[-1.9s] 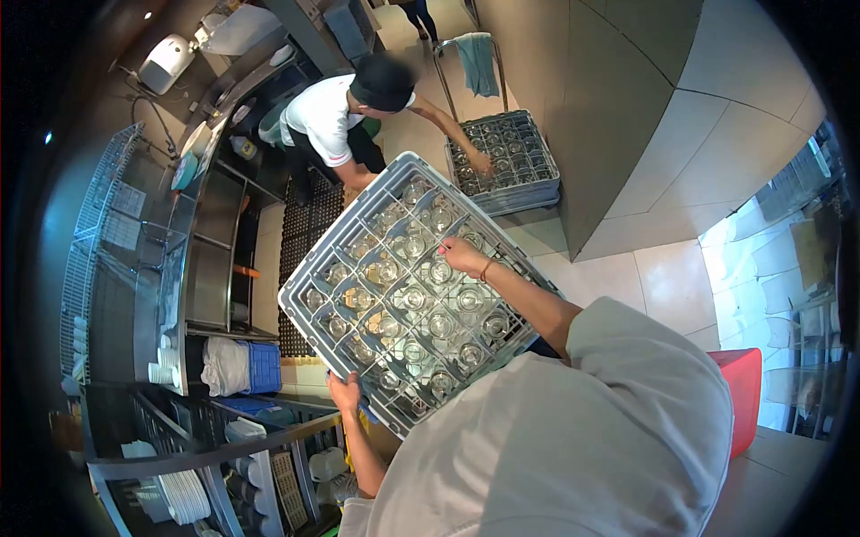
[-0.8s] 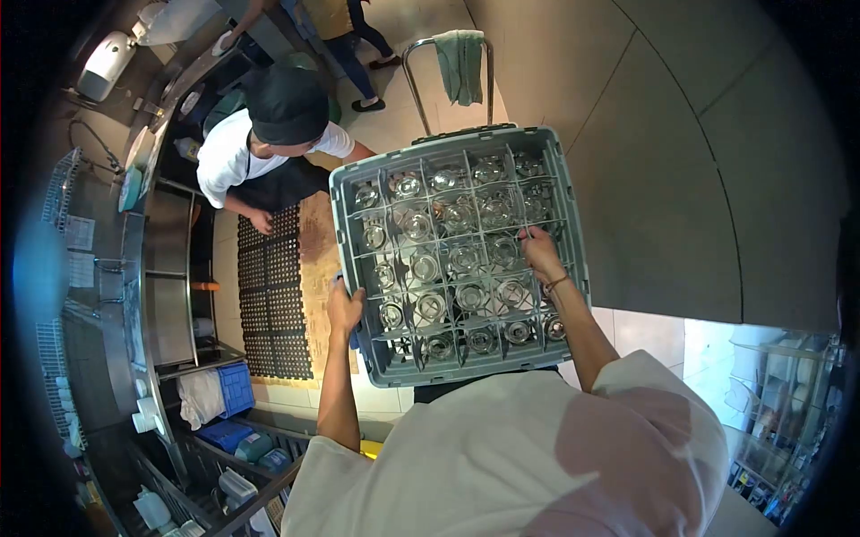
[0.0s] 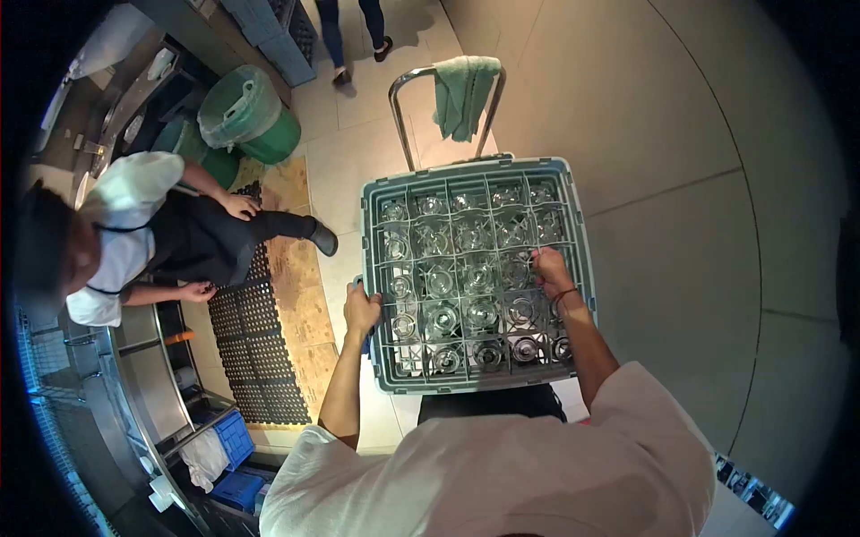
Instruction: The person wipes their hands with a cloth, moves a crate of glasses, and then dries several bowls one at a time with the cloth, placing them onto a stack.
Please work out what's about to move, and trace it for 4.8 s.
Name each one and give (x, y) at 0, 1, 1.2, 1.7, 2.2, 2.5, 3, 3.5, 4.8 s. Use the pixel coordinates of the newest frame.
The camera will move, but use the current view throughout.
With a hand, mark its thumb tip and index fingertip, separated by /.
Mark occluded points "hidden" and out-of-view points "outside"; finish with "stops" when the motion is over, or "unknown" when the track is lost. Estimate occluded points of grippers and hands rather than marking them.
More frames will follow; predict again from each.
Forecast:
blue-gray cloth: (360, 285) (368, 294) (369, 298) (376, 304) (285, 428) (267, 509) (208, 531) (160, 494) (116, 480)
left hand: (379, 291)/(370, 285) (391, 292)/(380, 287) (394, 294)/(383, 287) (385, 288)/(377, 297) (258, 454)/(255, 435) (270, 519)/(264, 510) outside (174, 515)/(172, 499) (118, 494)/(117, 493)
right hand: (537, 254)/(535, 251) (537, 254)/(535, 250) (539, 252)/(536, 249) (551, 245)/(550, 239) (341, 414)/(326, 369) (268, 503)/(254, 478) (203, 524)/(201, 520) (145, 489)/(146, 488) (101, 465)/(101, 466)

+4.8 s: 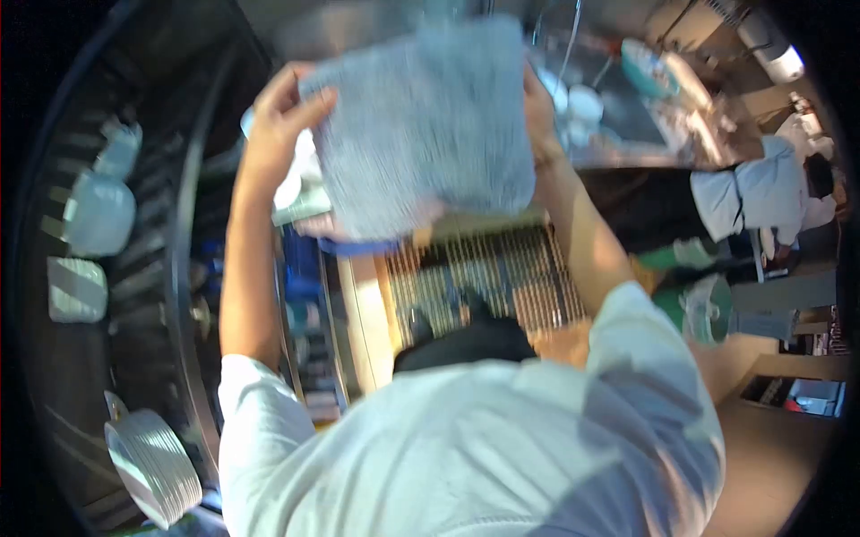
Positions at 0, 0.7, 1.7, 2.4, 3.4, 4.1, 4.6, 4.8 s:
blue-gray cloth: (423, 132) (602, 254) (612, 298) (602, 290) (601, 215) (585, 183) (539, 110) (522, 111)
left hand: (340, 96)/(336, 86) (464, 374)/(473, 367) (439, 389)/(444, 384) (419, 390)/(419, 389) (402, 375)/(401, 382) (559, 161)/(564, 170) (526, 83)/(479, 69) (489, 83)/(479, 92)
right hand: (496, 80)/(473, 62) (606, 216)/(585, 209) (607, 304)/(601, 299) (601, 297)/(595, 292) (633, 213)/(619, 207) (614, 193)/(595, 175) (556, 103)/(536, 105) (545, 73)/(530, 82)

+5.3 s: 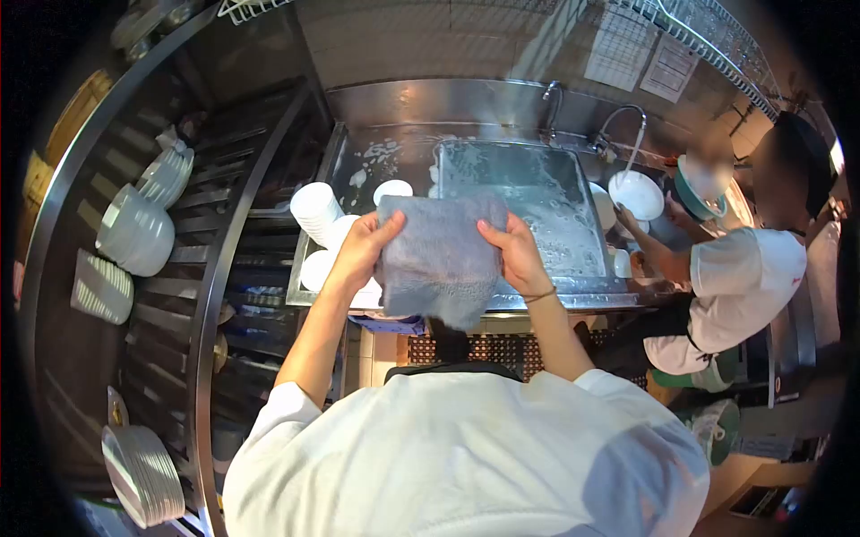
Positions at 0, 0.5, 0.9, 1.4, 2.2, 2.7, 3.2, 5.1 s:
blue-gray cloth: (439, 255) (406, 165) (444, 155) (506, 281) (413, 240) (431, 266) (465, 210) (468, 224)
small white bowl: (344, 230) (344, 230) (344, 230) (344, 230) (389, 214) (416, 250) (448, 205) (393, 187)
left hand: (407, 219)/(413, 214) (368, 145)/(370, 123) (387, 102)/(400, 88) (416, 241)/(409, 234) (397, 231)/(398, 229) (416, 213)/(438, 222) (450, 185)/(453, 173) (360, 248)/(360, 245)
right hand: (482, 222)/(479, 199) (457, 155)/(453, 124) (510, 111)/(490, 92) (545, 250)/(519, 254) (429, 207)/(416, 215) (432, 278)/(428, 244) (465, 188)/(456, 191) (496, 201)/(480, 199)

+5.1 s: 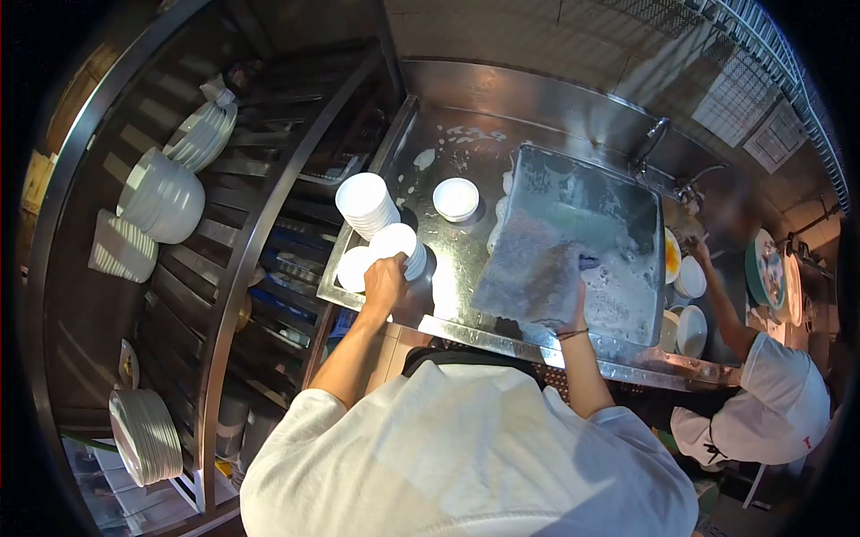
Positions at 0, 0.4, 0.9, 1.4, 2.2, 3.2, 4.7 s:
blue-gray cloth: (532, 275) (483, 285) (513, 317) (525, 274) (552, 294) (557, 289) (520, 301)
small white bowl: (392, 244) (447, 233) (501, 289) (510, 257) (560, 246) (457, 193) (457, 193)
small white bowl: hidden (398, 250) (398, 250) (398, 250) (398, 250) (398, 248) (486, 298)
left hand: (405, 265)/(406, 261) (445, 261)/(442, 256) (515, 242)/(538, 263) (520, 239)/(526, 232) (544, 264)/(542, 263) (412, 265)/(408, 260) (475, 273)/(486, 274)
right hand: (570, 258)/(553, 250) (493, 259)/(477, 262) (518, 325)/(518, 289) (529, 272)/(524, 249) (567, 289)/(562, 278) (600, 286)/(583, 271) (509, 264)/(498, 263)

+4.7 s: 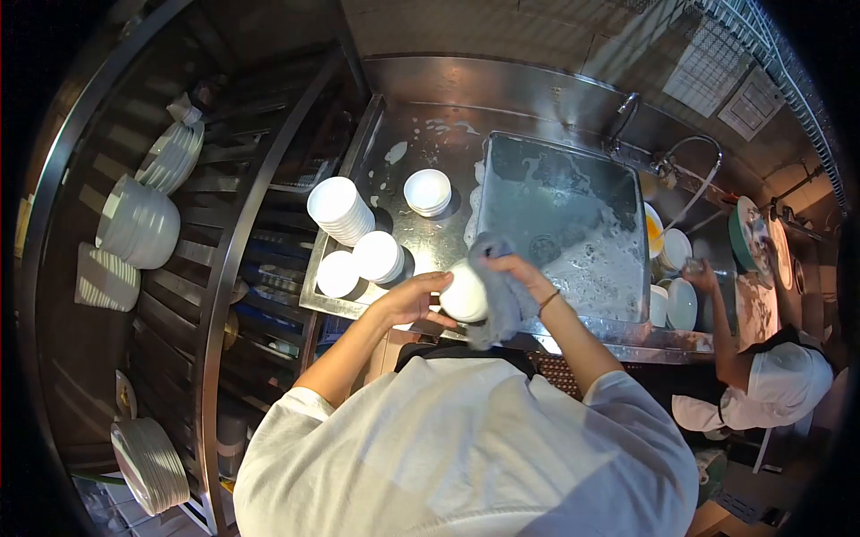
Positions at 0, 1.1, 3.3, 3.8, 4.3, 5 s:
blue-gray cloth: (500, 290) (459, 254) (486, 275) (529, 268) (450, 258) (467, 278)
small white bowl: (464, 291) (435, 185) hidden hidden hidden hidden
small white bowl: (376, 255) (379, 251) (419, 171) (426, 182) stops
small white bowl: hidden hidden (380, 255) (384, 245) (427, 235) (445, 253)
left hand: (451, 267)/(463, 267) (389, 273)/(393, 261) (434, 189)/(430, 190) (404, 244)/(395, 228) (431, 266)/(431, 261) (438, 236)/(451, 227)
right hand: (485, 255)/(474, 254) (508, 241)/(476, 231) (524, 250)/(515, 239) (573, 249)/(551, 235) (456, 256)/(451, 247) (466, 276)/(462, 254)

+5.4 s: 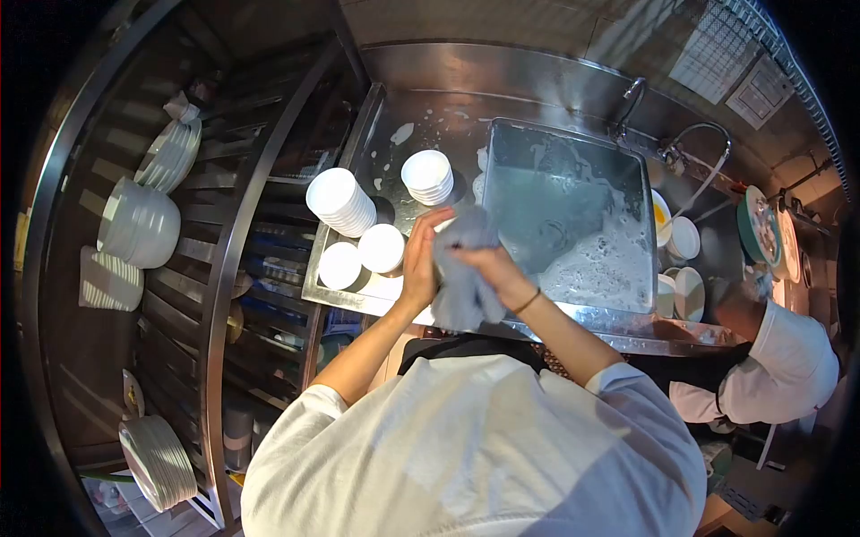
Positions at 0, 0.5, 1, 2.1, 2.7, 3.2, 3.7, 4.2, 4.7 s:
blue-gray cloth: (465, 268) (497, 273) (511, 252) (499, 253) (473, 250) (467, 300) (466, 275) (487, 289) (480, 259)
small white bowl: (442, 251) (458, 275) (417, 161) (423, 169) (423, 169) (423, 169) (423, 169) (423, 169) hidden
small white bowl: (382, 248) (382, 248) (382, 248) (375, 248) (448, 234) (444, 280) (443, 267) (450, 294) (421, 154)
left hand: (425, 224)/(446, 212) (444, 262)/(460, 260) (430, 179)/(425, 182) (390, 258)/(386, 254) (456, 264)/(461, 257) (437, 238)/(469, 247) (436, 237)/(451, 221) (446, 266)/(459, 263) (431, 174)/(432, 169)
right hand: (457, 268)/(455, 236) (487, 239)/(479, 234) (549, 224)/(533, 213) (537, 232)/(516, 226) (462, 248)/(475, 221) (468, 316)/(458, 286) (462, 278)/(458, 260) (475, 261)/(466, 259) (524, 237)/(500, 230)

